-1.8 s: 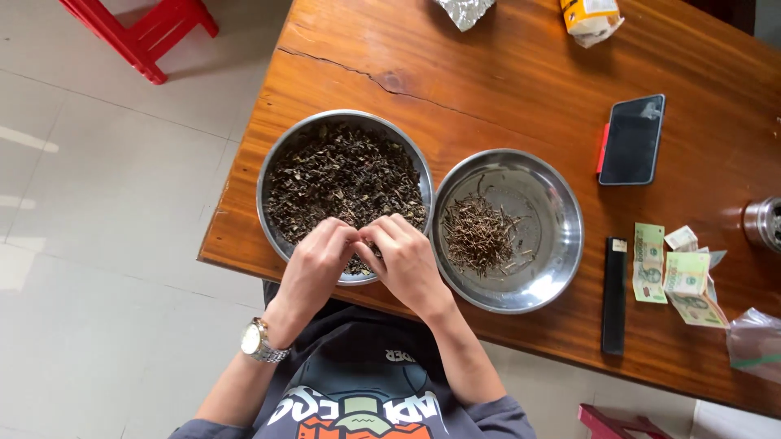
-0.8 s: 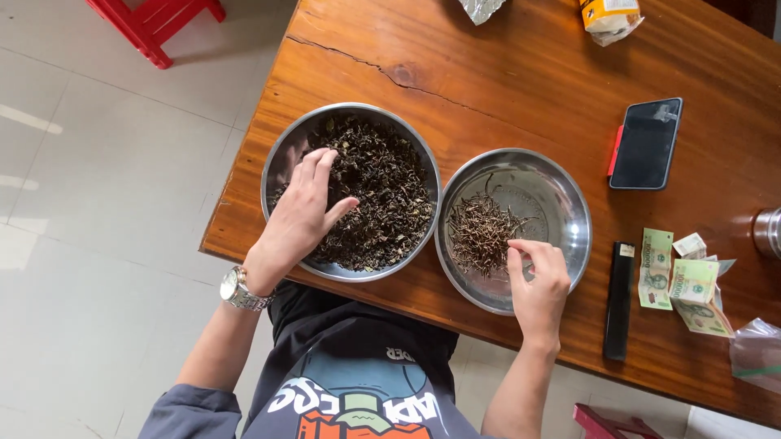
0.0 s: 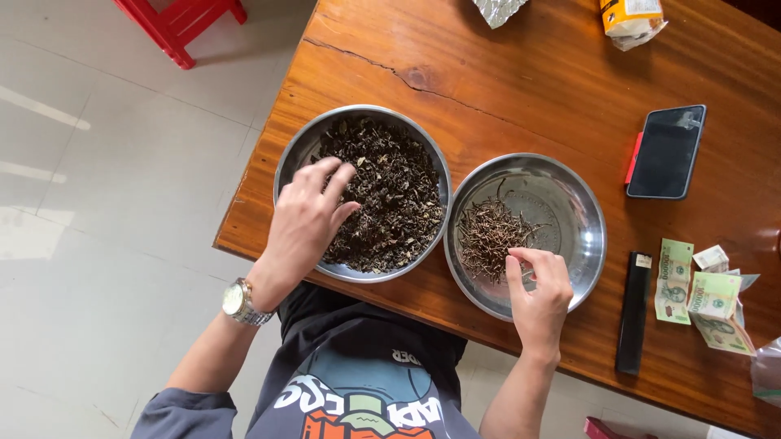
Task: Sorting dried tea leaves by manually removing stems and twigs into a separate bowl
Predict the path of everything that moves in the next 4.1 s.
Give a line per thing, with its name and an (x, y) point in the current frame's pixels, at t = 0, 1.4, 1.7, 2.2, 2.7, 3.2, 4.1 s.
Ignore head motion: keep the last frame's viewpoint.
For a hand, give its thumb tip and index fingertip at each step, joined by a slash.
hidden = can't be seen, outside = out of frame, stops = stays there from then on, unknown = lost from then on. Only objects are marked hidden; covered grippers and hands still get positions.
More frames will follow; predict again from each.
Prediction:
left hand: (360, 205)/(354, 170) (342, 193)/(365, 182) (354, 172)/(369, 147) (335, 231)/(355, 197) (354, 185)/(365, 153) (353, 219)/(365, 205) (365, 205)/(373, 204)
right hand: (511, 255)/(510, 253) (504, 255)/(503, 253) (508, 255)/(506, 254) (501, 252)/(498, 250) (500, 253)/(498, 251) (489, 255)/(488, 252) (442, 254)/(442, 249)

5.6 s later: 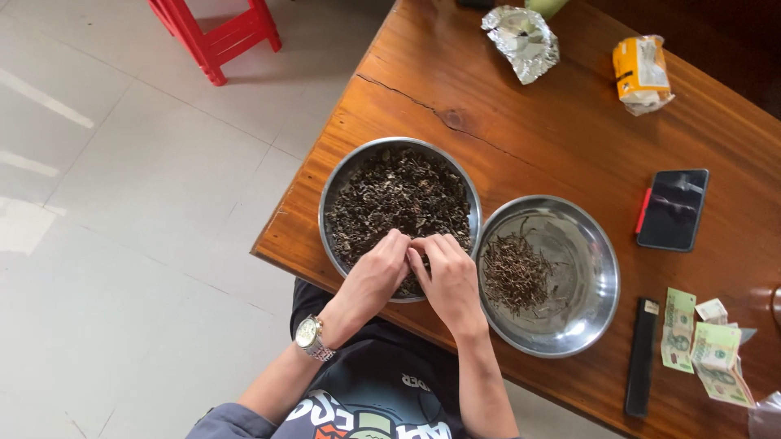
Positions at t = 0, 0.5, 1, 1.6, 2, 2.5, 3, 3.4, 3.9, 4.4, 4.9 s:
thin brown tea stem: hidden (410, 240) (429, 239) (421, 244) hidden hidden hidden hidden hidden hidden hidden
left hand: (404, 258)/(407, 252) (409, 248)/(408, 244) (424, 246)/(427, 240) (393, 257)/(381, 255) (369, 248)/(362, 248) (373, 254)/(367, 237) (388, 250)/(368, 237) (384, 244)/(372, 239) (379, 244)/(380, 240) (384, 240)/(380, 240) (398, 253)/(395, 250)
right hand: (411, 250)/(411, 249) (413, 245)/(407, 244) (432, 245)/(426, 240) (423, 244)/(424, 240) (403, 239)/(408, 236) (416, 244)/(416, 244) (529, 285)/(528, 284) (505, 279)/(508, 274) (401, 252)/(399, 235) (395, 252)/(395, 235) (405, 248)/(402, 249)

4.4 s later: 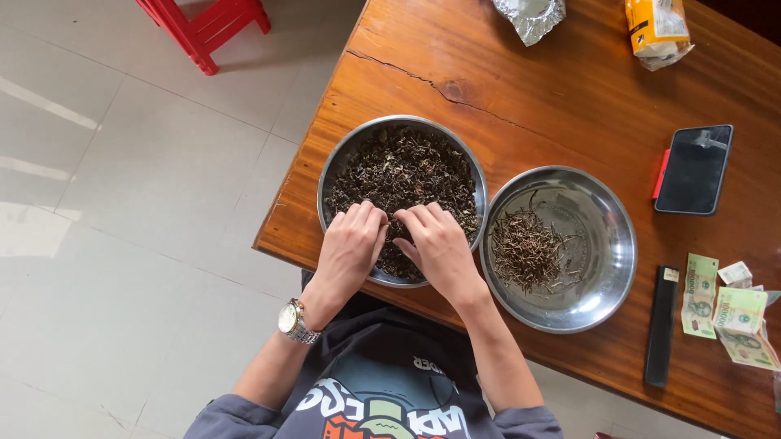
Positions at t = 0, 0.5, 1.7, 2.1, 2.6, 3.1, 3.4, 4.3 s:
pile of dark dried tea leaves: (402, 194) (402, 194) (411, 201) (407, 199) (410, 199) (414, 199) (421, 198) (409, 199)
left hand: (386, 226)/(382, 225) (401, 238)/(398, 235) (403, 205)/(405, 175) (398, 195)/(409, 189) (409, 222)/(415, 183) (405, 191)/(419, 173) (401, 194)/(423, 164) (385, 208)/(398, 196)
right hand: (398, 237)/(397, 220) (408, 233)/(404, 235) (499, 263)/(502, 262) (504, 265)/(508, 263) stops

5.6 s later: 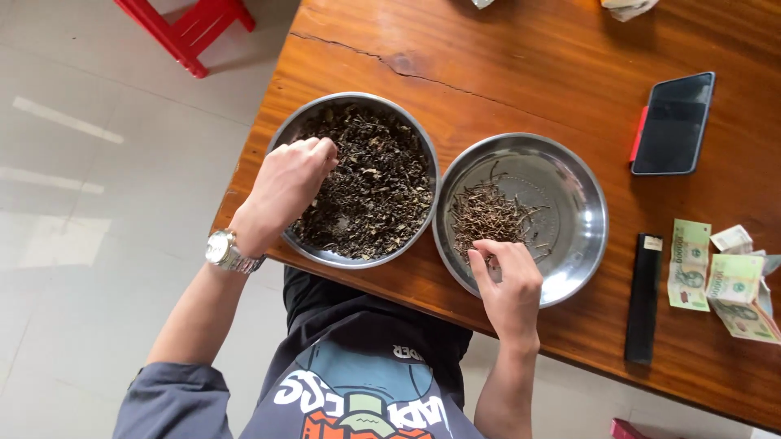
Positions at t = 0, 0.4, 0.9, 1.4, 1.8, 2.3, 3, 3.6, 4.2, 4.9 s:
pile of dark dried tea leaves: (361, 180) (359, 182) (359, 182) (358, 185) (359, 185) (361, 187) (359, 185) (359, 185) (355, 183) (337, 181)
left hand: (334, 164)/(327, 161) (347, 164)/(338, 154) (334, 150)/(332, 143) (335, 162)/(330, 152) (347, 131)/(345, 125) (348, 128)/(353, 123) (344, 135)/(344, 132) (345, 159)/(342, 139) (327, 154)/(325, 149) (350, 220)/(349, 204)
right hand: (470, 250)/(473, 246) (468, 252)/(471, 248) (463, 245)/(466, 242) (463, 244)/(466, 240) (464, 245)/(467, 240) (459, 242)/(463, 238) (462, 243)/(466, 239) (454, 242)/(457, 238) (448, 238)/(451, 234) (354, 163)/(354, 156)

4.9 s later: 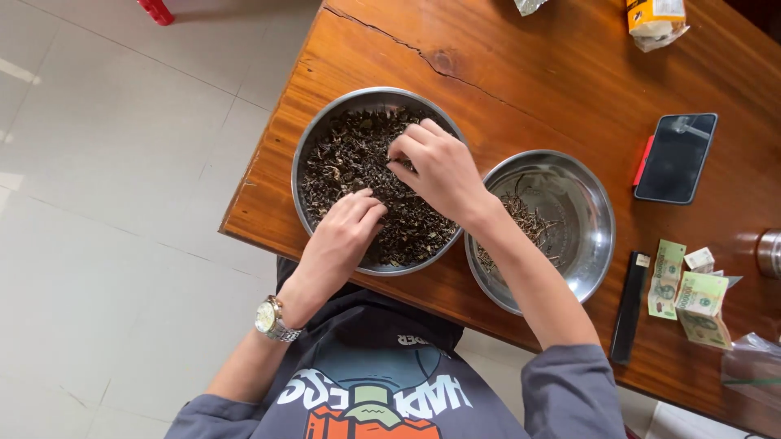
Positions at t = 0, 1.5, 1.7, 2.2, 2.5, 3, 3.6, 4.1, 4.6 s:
pile of dark dried tea leaves: (376, 184) (376, 184) (376, 184) (391, 185) (391, 185) (392, 183) (392, 181) (391, 180) (402, 182)
left hand: (383, 224)/(385, 207) (383, 227)/(382, 211) (382, 228)/(384, 212) (358, 170)/(366, 167) (359, 166)/(368, 169) (357, 168)/(370, 171) (367, 149)/(373, 144) (376, 147)/(377, 142) (390, 173)/(400, 164)
right hand: (395, 165)/(398, 159) (405, 172)/(402, 173) (438, 186)/(434, 191) (532, 251)/(529, 249) (531, 256)/(531, 253) (528, 257)/(526, 256) (523, 256)/(523, 254) (519, 255)/(520, 253) (497, 250)/(500, 244)

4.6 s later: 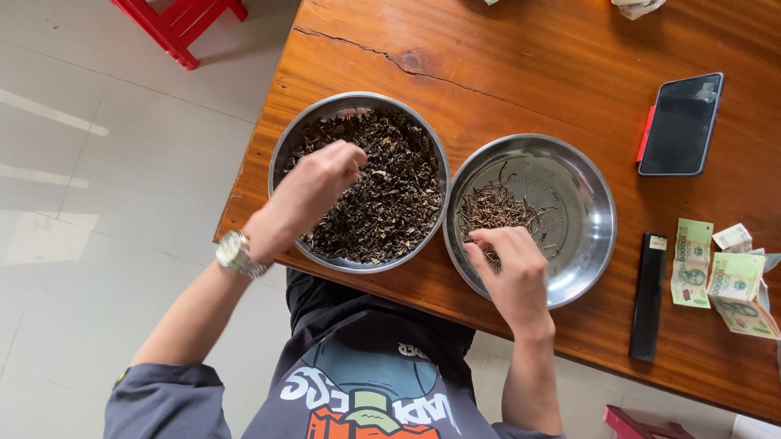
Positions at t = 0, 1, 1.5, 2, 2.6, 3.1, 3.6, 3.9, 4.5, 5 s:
left hand: (357, 177)/(364, 167) (352, 173)/(349, 164) (359, 168)/(354, 162) (355, 163)/(352, 159) (366, 191)/(368, 179) (357, 174)/(355, 168) (362, 230)/(378, 187) (349, 185)/(364, 178) (403, 227)/(420, 186) (365, 177)/(390, 169)
right hand: (466, 243)/(469, 236) (519, 237)/(516, 235) (506, 239)/(506, 236) (498, 241)/(498, 238) (487, 237)/(489, 235) stops

